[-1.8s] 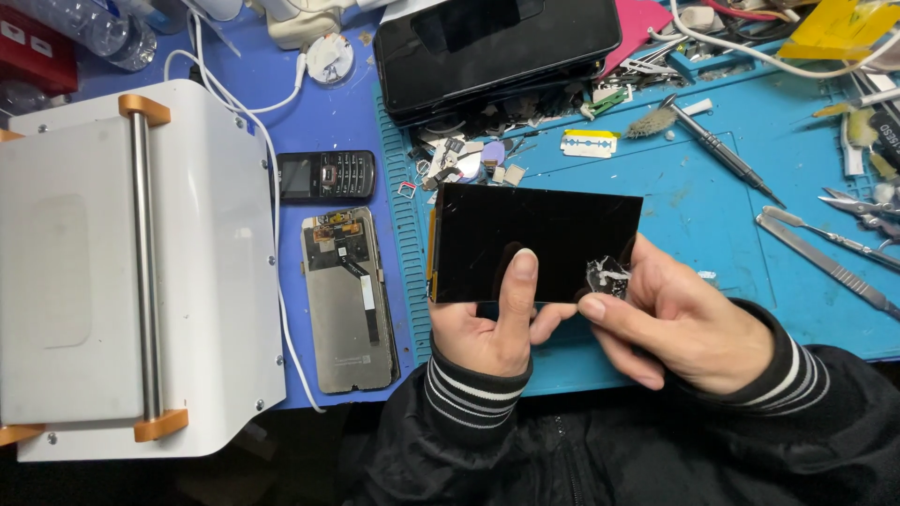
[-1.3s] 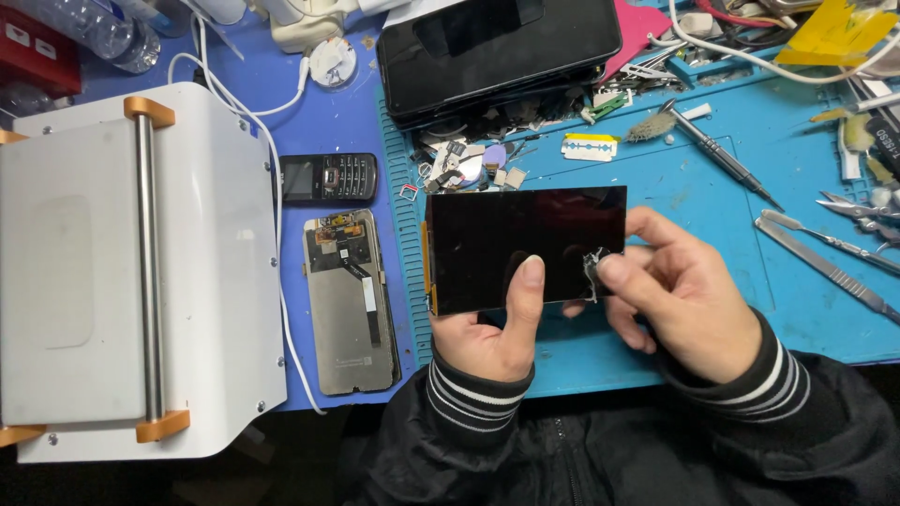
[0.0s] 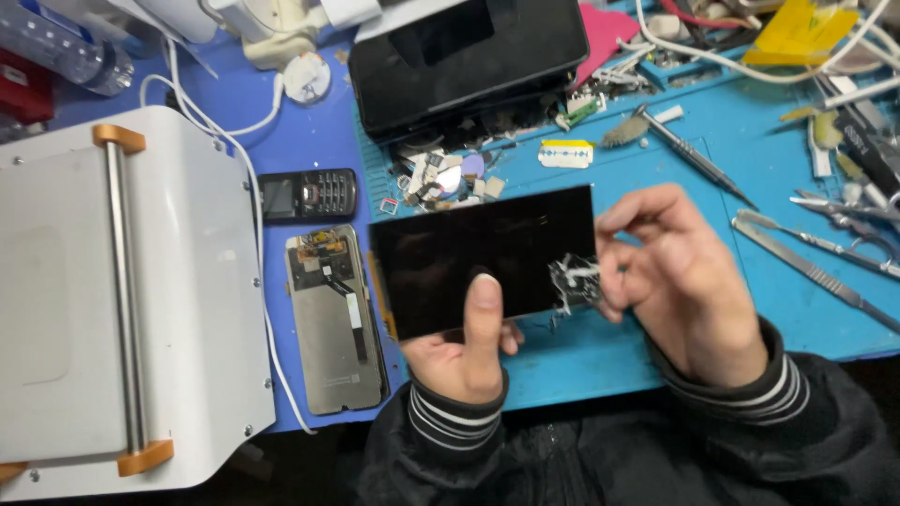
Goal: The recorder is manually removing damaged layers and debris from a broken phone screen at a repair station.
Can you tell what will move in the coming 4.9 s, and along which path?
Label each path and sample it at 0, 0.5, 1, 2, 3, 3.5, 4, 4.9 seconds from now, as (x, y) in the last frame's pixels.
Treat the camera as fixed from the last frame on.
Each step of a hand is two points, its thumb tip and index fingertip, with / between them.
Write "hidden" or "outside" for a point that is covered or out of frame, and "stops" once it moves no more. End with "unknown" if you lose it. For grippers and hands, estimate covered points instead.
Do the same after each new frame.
black phone screen panel with orange flex edge: (487, 260) (520, 270) (521, 274) (509, 274) (504, 282) stops
left hand: (492, 284)/(495, 293) (518, 288)/(520, 316) (532, 302)/(520, 288) (520, 280)/(526, 309) (528, 293)/(528, 281) (532, 295)/(534, 279) (532, 298)/(534, 280) (528, 296)/(515, 266)
right hand: (664, 248)/(617, 216) (584, 280)/(546, 270) (579, 289)/(554, 282) (576, 281)/(552, 275) (561, 290)/(542, 281) (569, 294)/(545, 275) (570, 297)/(549, 287) (591, 280)/(550, 281)

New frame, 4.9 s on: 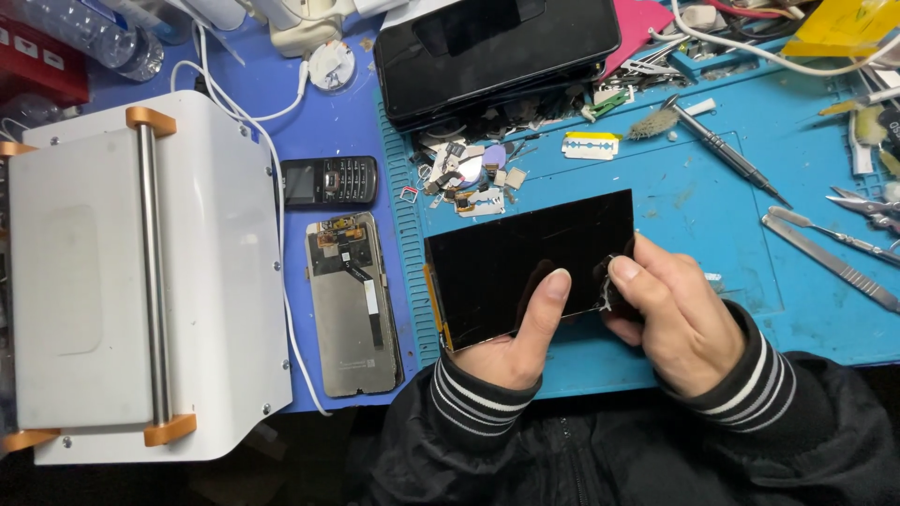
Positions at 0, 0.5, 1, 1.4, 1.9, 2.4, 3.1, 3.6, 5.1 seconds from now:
right hand: (621, 264)/(575, 265) (625, 261)/(583, 272) (627, 263)/(596, 285) (609, 271)/(595, 292) (612, 280)/(591, 285) (645, 260)/(591, 311) (593, 286)/(588, 312) (605, 279)/(585, 300) (598, 272)/(584, 303)

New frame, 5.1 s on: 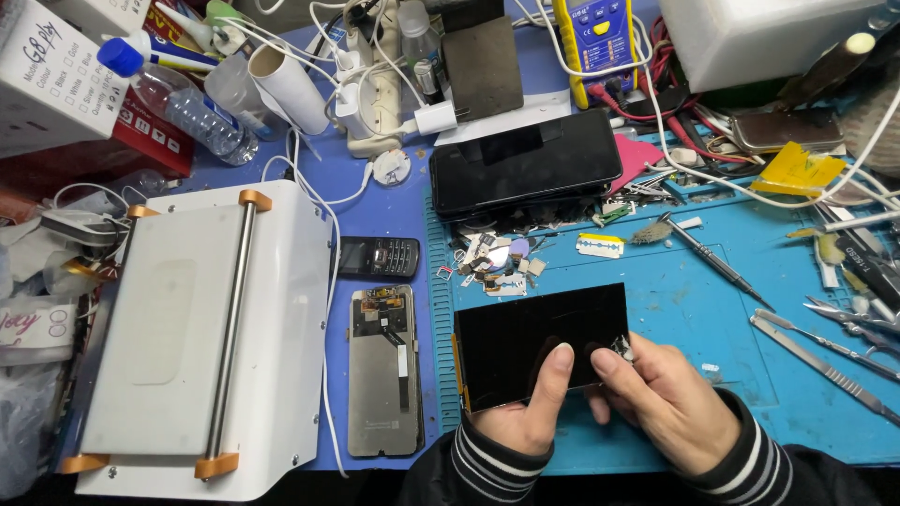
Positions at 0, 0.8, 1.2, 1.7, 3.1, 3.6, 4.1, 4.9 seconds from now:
black phone screen panel with orange flex edge: (543, 347) (540, 352) (535, 342) (535, 343) (541, 347) (535, 331) (539, 336) (525, 325)
left hand: (562, 354)/(556, 326) (561, 358)/(556, 331) (544, 345)/(547, 377) (548, 348)/(548, 358) (558, 353)/(545, 324) (543, 339)/(544, 353) (550, 343)/(549, 359) (534, 335)/(530, 354)
right hand: (604, 356)/(592, 384) (601, 362)/(594, 390) (604, 378)/(575, 382) (595, 374)/(570, 374) (598, 371)/(603, 396) (606, 372)/(580, 380) (597, 380)/(600, 393) (635, 329)/(624, 329)

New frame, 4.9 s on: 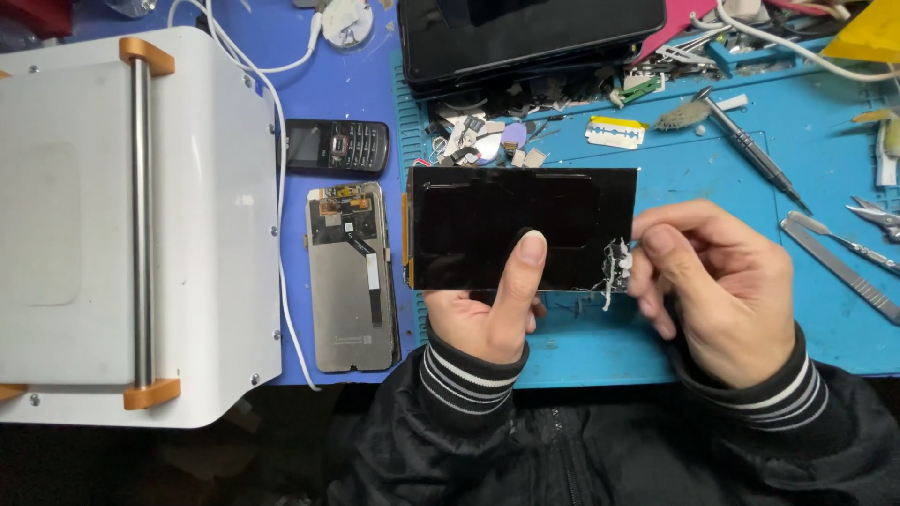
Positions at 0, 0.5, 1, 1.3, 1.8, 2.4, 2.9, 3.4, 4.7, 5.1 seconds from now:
black phone screen panel with orange flex edge: (520, 229) (523, 235) (539, 245) (536, 241) (534, 246) (527, 239) (536, 243) (526, 238) stops
left hand: (533, 241)/(526, 264) (541, 245)/(540, 288) (569, 260)/(548, 229) (564, 255)/(545, 240) (563, 262)/(544, 237) (544, 251)/(539, 291) (561, 256)/(542, 233) (542, 247)/(539, 285) (548, 248)/(540, 238) (552, 251)/(545, 251)
right hand: (655, 233)/(639, 233) (666, 230)/(623, 202) (596, 276)/(595, 300) (595, 294)/(577, 290) (585, 289)/(587, 289) (595, 281)/(577, 295) (612, 279)/(588, 292) (622, 276)/(587, 305) (623, 269)/(615, 312) (600, 279)/(588, 305)

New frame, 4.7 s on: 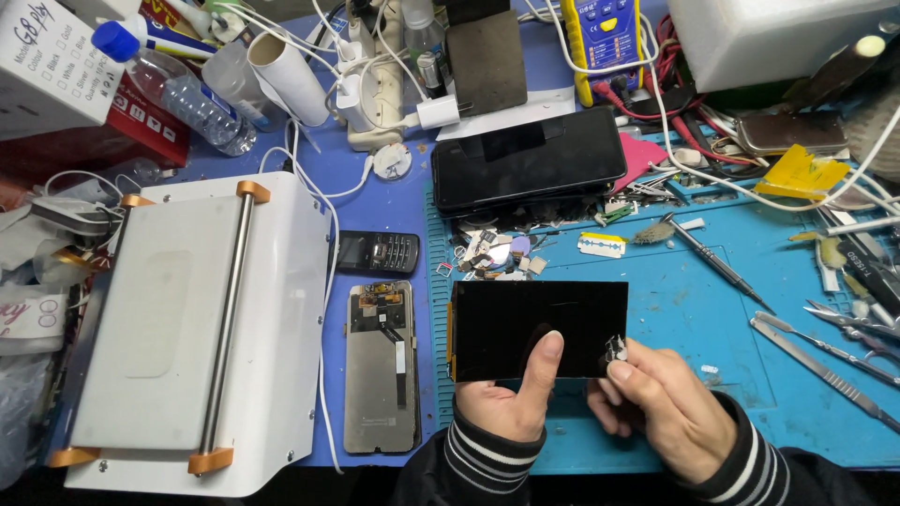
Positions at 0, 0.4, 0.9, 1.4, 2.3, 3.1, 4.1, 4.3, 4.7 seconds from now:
black phone screen panel with orange flex edge: (539, 330) (540, 331) (536, 330) (535, 333) (536, 328) (523, 325) (515, 322) (522, 326) (514, 321)
left hand: (552, 341)/(545, 333) (556, 344)/(550, 344) (548, 340)/(544, 379) (551, 345)/(549, 365) (549, 339)/(543, 374) (541, 339)/(535, 353) stops
right hand: (619, 361)/(616, 400) (600, 370)/(591, 393) (634, 374)/(604, 406) (608, 361)/(576, 376) (623, 365)/(604, 406) (599, 366)/(585, 374) (615, 365)/(593, 368) (596, 369)/(592, 383) (619, 364)/(584, 372)

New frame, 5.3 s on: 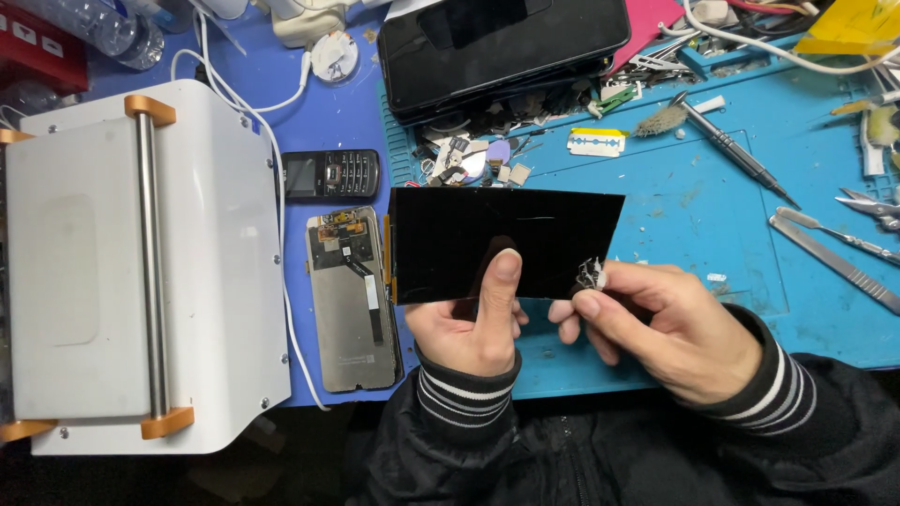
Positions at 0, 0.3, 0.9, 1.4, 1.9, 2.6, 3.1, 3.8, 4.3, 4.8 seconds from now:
black phone screen panel with orange flex edge: (503, 246) (500, 247) (496, 246) (495, 238) (495, 239) (494, 242) (473, 232) (518, 249) stops
left hand: (513, 258)/(512, 287) (509, 258)/(512, 290) (508, 258)/(506, 279) (507, 250)/(509, 294) (508, 251)/(507, 282) (511, 254)/(508, 280) (482, 245)/(488, 285) (528, 262)/(517, 260) (525, 257)/(516, 247) (531, 259)/(526, 269)
right hand: (585, 305)/(560, 315) (595, 302)/(568, 326) (586, 296)/(572, 309) (638, 266)/(573, 294) (586, 291)/(576, 295) (591, 287)/(588, 291) (614, 271)/(586, 281) (595, 281)/(596, 303) (587, 289)/(596, 307) (597, 279)/(584, 287)

